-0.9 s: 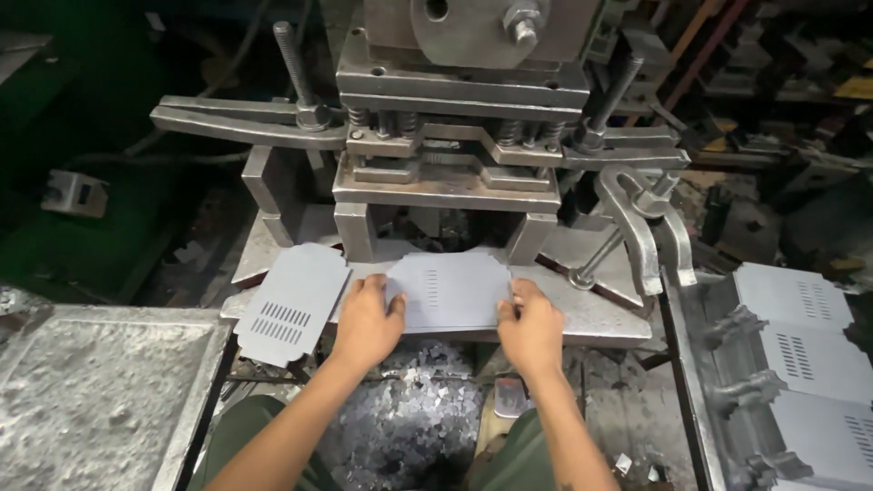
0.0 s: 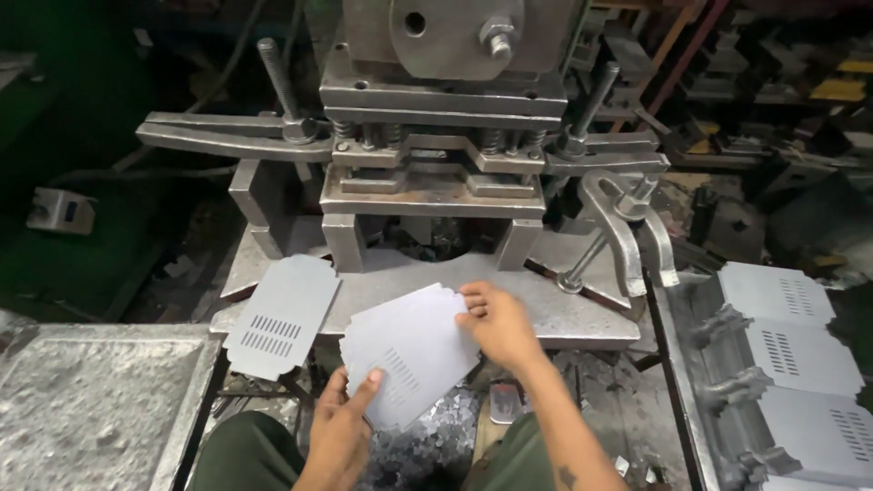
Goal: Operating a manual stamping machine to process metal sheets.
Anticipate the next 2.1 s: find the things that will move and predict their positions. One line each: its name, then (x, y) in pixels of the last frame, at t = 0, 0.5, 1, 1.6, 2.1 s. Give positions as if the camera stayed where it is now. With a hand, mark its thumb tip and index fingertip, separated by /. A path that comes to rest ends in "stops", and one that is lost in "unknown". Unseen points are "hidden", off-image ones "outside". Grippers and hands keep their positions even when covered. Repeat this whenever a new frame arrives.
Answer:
stack of slotted gray metal sheets: (409, 355) (446, 293) (447, 315) (397, 353) (274, 314)
left hand: (375, 377)/(376, 362) (401, 300)/(394, 288) (398, 325)/(383, 286) (342, 386)/(349, 376) (233, 356)/(239, 356)
right hand: (465, 322)/(463, 292) (504, 298)/(512, 273) (493, 325)/(506, 282) (456, 314)/(452, 296) (437, 331)/(424, 328)

